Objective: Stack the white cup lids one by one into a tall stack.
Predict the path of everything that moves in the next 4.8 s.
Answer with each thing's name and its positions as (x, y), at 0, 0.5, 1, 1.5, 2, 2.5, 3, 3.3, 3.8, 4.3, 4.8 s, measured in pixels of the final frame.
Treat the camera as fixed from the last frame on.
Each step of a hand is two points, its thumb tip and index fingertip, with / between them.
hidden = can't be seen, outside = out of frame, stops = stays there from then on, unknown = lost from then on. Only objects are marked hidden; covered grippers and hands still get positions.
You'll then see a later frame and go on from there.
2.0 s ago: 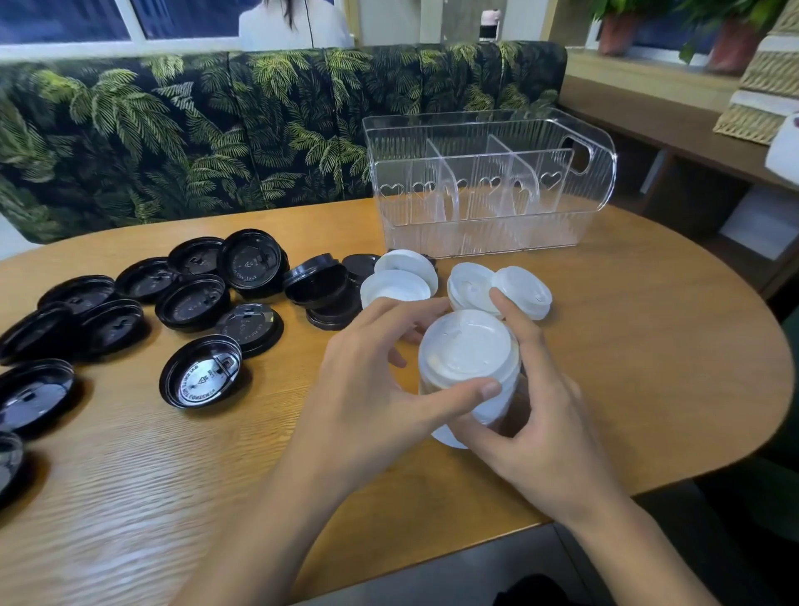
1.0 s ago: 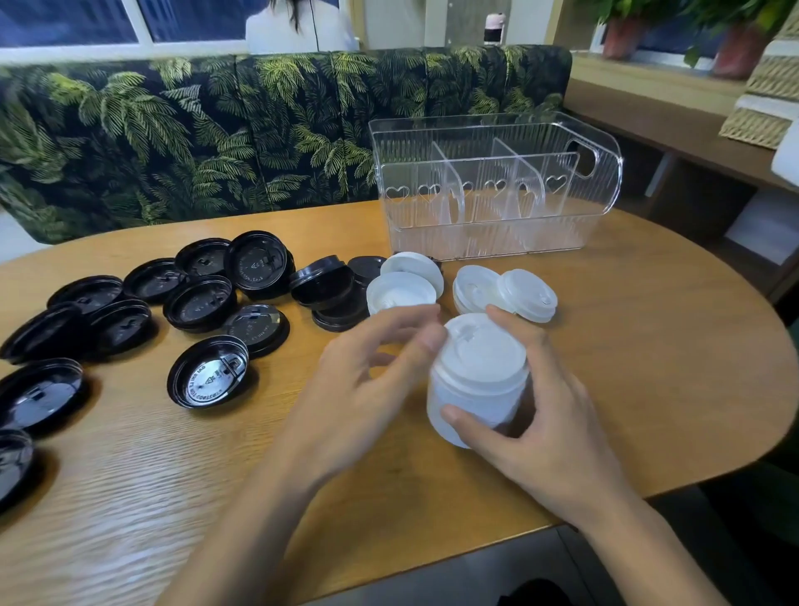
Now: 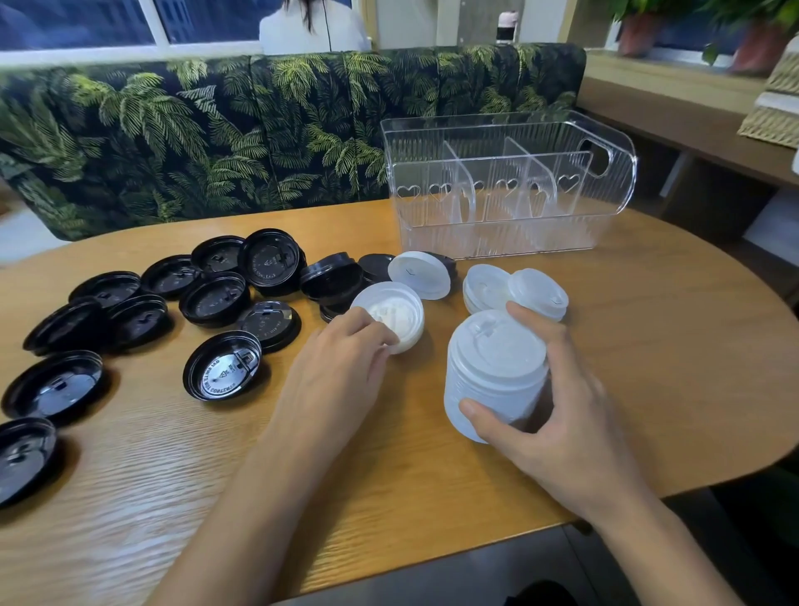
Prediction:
stack of white cup lids: (496, 377) (490, 378) (479, 382) (458, 405) (456, 404) (456, 397) (454, 395) (455, 392) (456, 393) (467, 386) (468, 393)
white cup lid: (497, 347) (493, 349) (481, 353) hidden hidden hidden hidden hidden hidden hidden hidden
white cup lid: (388, 314) (382, 319) (374, 315) (425, 358) (445, 359) (450, 362) (447, 361) (451, 361) (453, 363) (465, 356) (465, 362)
left hand: (380, 353)/(391, 347) (384, 356)/(380, 347) (350, 301)/(361, 279) (390, 313)/(407, 330) (466, 382)/(443, 304) (454, 395)/(444, 318) (454, 398)/(443, 318) (388, 359)/(392, 325) (365, 362)/(383, 349) (361, 321)/(369, 290) (340, 308)/(354, 289)
right hand: (459, 418)/(500, 316) (461, 419)/(495, 316) (460, 404)/(486, 316) (442, 418)/(475, 301) (438, 422)/(471, 311) (436, 427)/(463, 326) (431, 437)/(461, 327) (427, 437)/(463, 330) (431, 437)/(463, 330) (441, 420)/(475, 325) (445, 418)/(473, 329)

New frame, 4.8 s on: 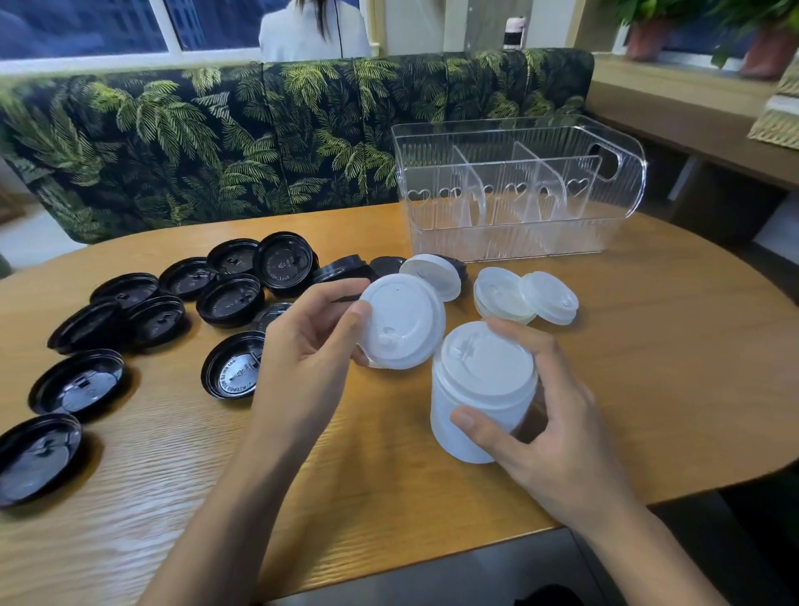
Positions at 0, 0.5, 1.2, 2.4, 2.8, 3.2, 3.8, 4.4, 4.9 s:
stack of white cup lids: (482, 392) (476, 407) (478, 402) (477, 396) (477, 395) (476, 395) (477, 393) (477, 395) (467, 414)
white cup lid: (399, 321) (458, 356) (466, 350) (478, 364) (479, 366) (477, 368) (477, 366) (481, 367) hidden
white cup lid: hidden hidden (380, 327) (380, 327) (380, 327) (385, 336) (382, 335) (388, 330) (454, 360)
left hand: (356, 309)/(369, 291) (422, 321)/(443, 314) (472, 379)/(443, 287) (485, 397)/(470, 312) (468, 388)/(451, 309) (381, 373)/(395, 358) (373, 362)/(370, 332) (347, 306)/(371, 289) (468, 356)/(453, 333)
right hand: (459, 417)/(486, 330) (452, 421)/(481, 316) (455, 423)/(499, 306) (458, 415)/(480, 323) (456, 422)/(483, 323) (455, 425)/(481, 327) (457, 426)/(483, 328) (458, 420)/(487, 316) (451, 429)/(481, 326)

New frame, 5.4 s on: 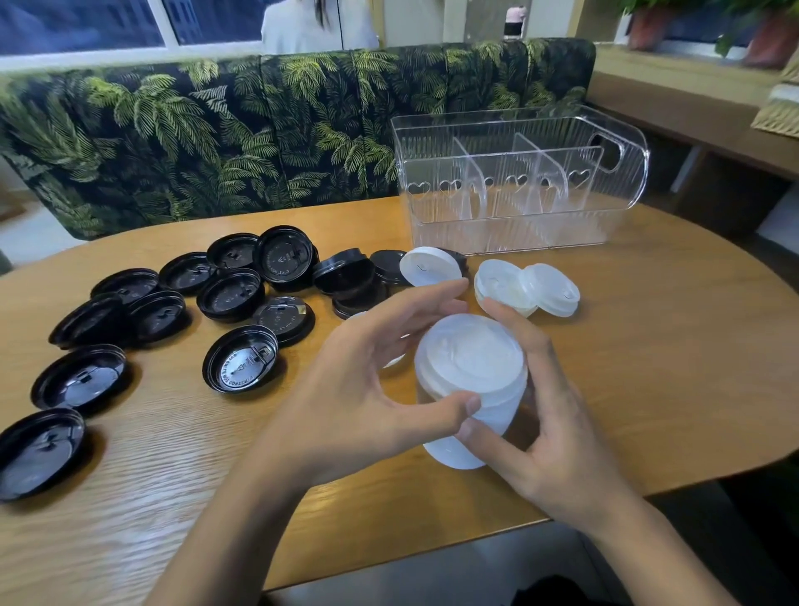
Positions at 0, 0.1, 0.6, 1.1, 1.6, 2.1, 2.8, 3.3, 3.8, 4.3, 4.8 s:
white cup lid: (381, 342) (381, 342) (381, 342) (381, 342) (381, 342) (374, 342) (377, 321) (451, 352) (454, 348) (470, 352) (474, 356)
left hand: (463, 400)/(457, 292) (461, 400)/(459, 292) (451, 389)/(452, 310) (435, 389)/(447, 320) (405, 356)/(404, 335) (370, 367)/(385, 358) (341, 307)/(356, 273) (421, 319)/(430, 326) (464, 363)/(454, 317) (480, 395)/(462, 317) (472, 398)/(453, 322)
right hand: (455, 420)/(487, 303) (455, 419)/(482, 308) (454, 420)/(474, 324) (448, 422)/(472, 327) (446, 422)/(474, 329) (447, 423)/(477, 328) (451, 410)/(476, 326) (447, 424)/(481, 309) (446, 423)/(488, 301) (447, 423)/(482, 303) (435, 431)/(470, 327)

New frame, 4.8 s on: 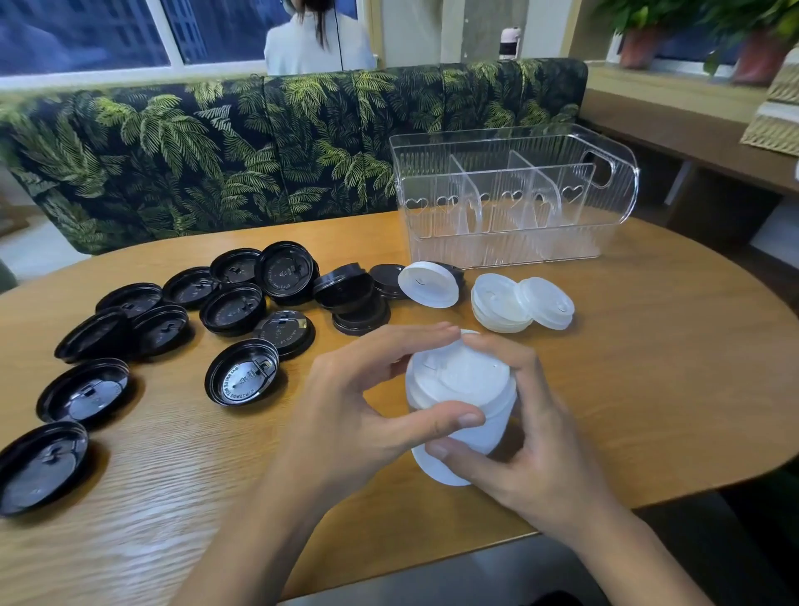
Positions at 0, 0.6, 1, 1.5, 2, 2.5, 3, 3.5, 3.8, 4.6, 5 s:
stack of white cup lids: (459, 411) (491, 395) (494, 393) (495, 391) (495, 391) (494, 394) (491, 397) (493, 395) (492, 393) (551, 383) (640, 368)
white cup lid: (461, 372) (499, 358) (503, 355) (507, 354) (508, 353) (505, 354) hidden hidden hidden hidden hidden
white cup lid: (428, 284) (428, 284) (431, 282) (444, 310) (450, 315) (453, 305) (492, 339) (498, 344) (498, 346) (571, 340) (675, 326)
left hand: (466, 411)/(448, 336) (419, 333)/(429, 296) (423, 311)/(436, 301) (417, 301)/(432, 276) (429, 290)/(444, 275) (411, 294)/(411, 286) (487, 380)/(479, 348) (505, 381)/(476, 282) (505, 389)/(480, 300) (473, 302)/(486, 286) (534, 333)/(533, 295)
right hand: (431, 443)/(464, 341) (464, 422)/(502, 331) (465, 422)/(501, 333) (462, 421)/(502, 331) (464, 423)/(502, 332) (463, 412)/(498, 330) (463, 404)/(523, 297) (465, 411)/(535, 295) (461, 412)/(511, 311) (517, 410)/(571, 312) (599, 390)/(664, 299)

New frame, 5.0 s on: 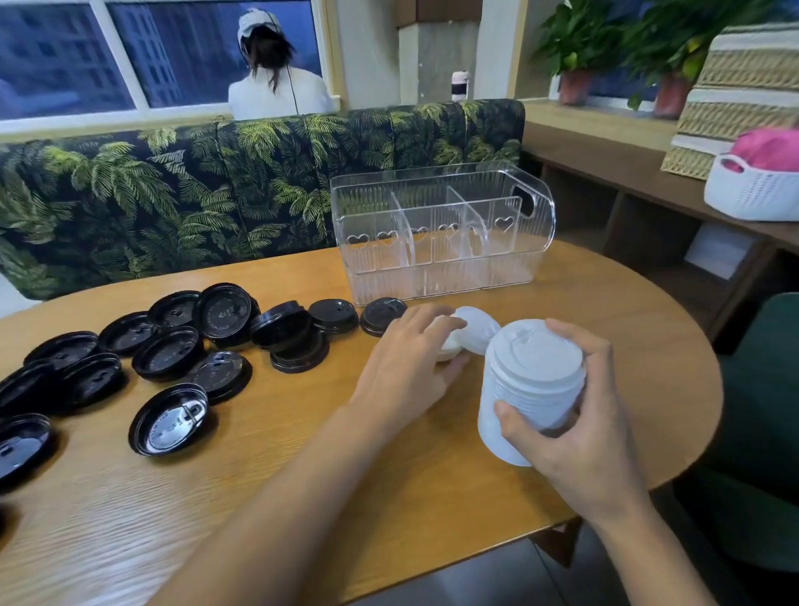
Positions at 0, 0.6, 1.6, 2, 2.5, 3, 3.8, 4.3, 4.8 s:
stack of white cup lids: (529, 392) (552, 386) (435, 416) (416, 424) (413, 423) (413, 422) (426, 414) (488, 391) (492, 391)
white cup lid: (536, 355) (556, 349) hidden hidden hidden hidden hidden hidden hidden
white cup lid: (477, 329) (460, 334) (413, 365) (397, 370) (412, 375) (417, 380) (429, 377) (493, 353) (496, 354)
white cup lid: (443, 337) (443, 337) (443, 337) (443, 337) (443, 337) (443, 337) (443, 337) (415, 339) (409, 345)
left hand: (459, 360)/(457, 324) (476, 353)/(453, 291) (399, 401)/(405, 354) (425, 385)/(396, 350) (414, 402)/(399, 328) (411, 407)/(399, 327) (387, 380)/(396, 339) (429, 380)/(419, 323) (426, 366)/(427, 334)
right hand: (496, 415)/(546, 327) (516, 411)/(570, 325) (414, 424)/(462, 319) (396, 430)/(433, 335) (397, 430)/(436, 336) (395, 430)/(434, 336) (396, 453)/(439, 350) (457, 420)/(506, 330) (460, 418)/(507, 328)

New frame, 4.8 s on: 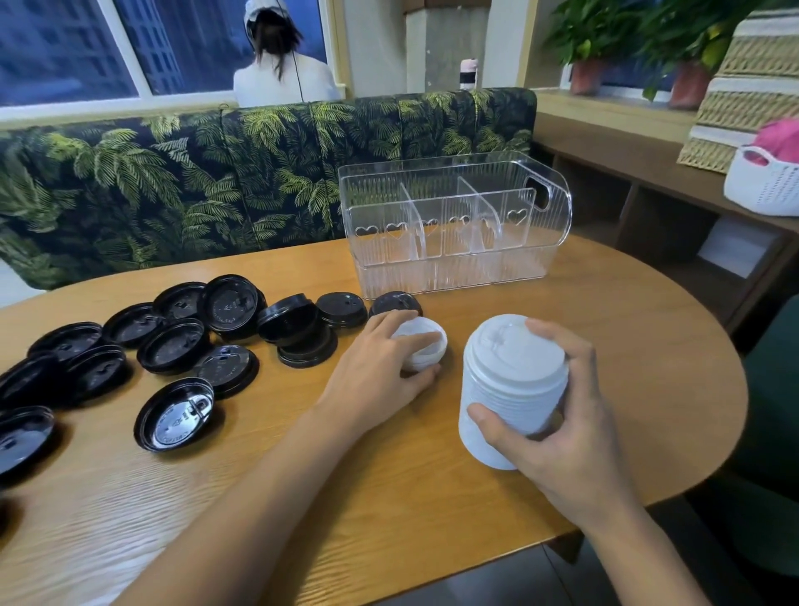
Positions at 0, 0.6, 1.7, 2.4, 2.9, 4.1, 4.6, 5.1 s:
stack of white cup lids: (512, 392) (425, 413) (374, 405) (351, 424) (353, 422) (363, 413) stops
white cup lid: (517, 354) (430, 372) (378, 366) hidden hidden hidden hidden hidden
white cup lid: (419, 341) (315, 384) (277, 344) (296, 374) (309, 375) (322, 378) (326, 376) (316, 377)
white cup lid: (421, 351) (324, 391) (261, 396) (261, 396) (261, 396) (261, 396) (291, 384) (243, 359)
white cup lid: (421, 359) (325, 399) (261, 406) stops
left hand: (438, 363)/(438, 330) (335, 392)/(351, 380) (264, 305)/(289, 296) (362, 372)/(355, 328) (364, 400)/(350, 308) (301, 381)/(323, 362) (307, 411)/(324, 400) (258, 335)/(270, 303)
right hand: (478, 421)/(529, 327) (394, 450)/(439, 346) (355, 419)/(389, 336) (336, 434)/(365, 333) (337, 436)/(366, 337) (336, 436)/(374, 348) (339, 435)/(375, 350) (337, 420)/(375, 348)

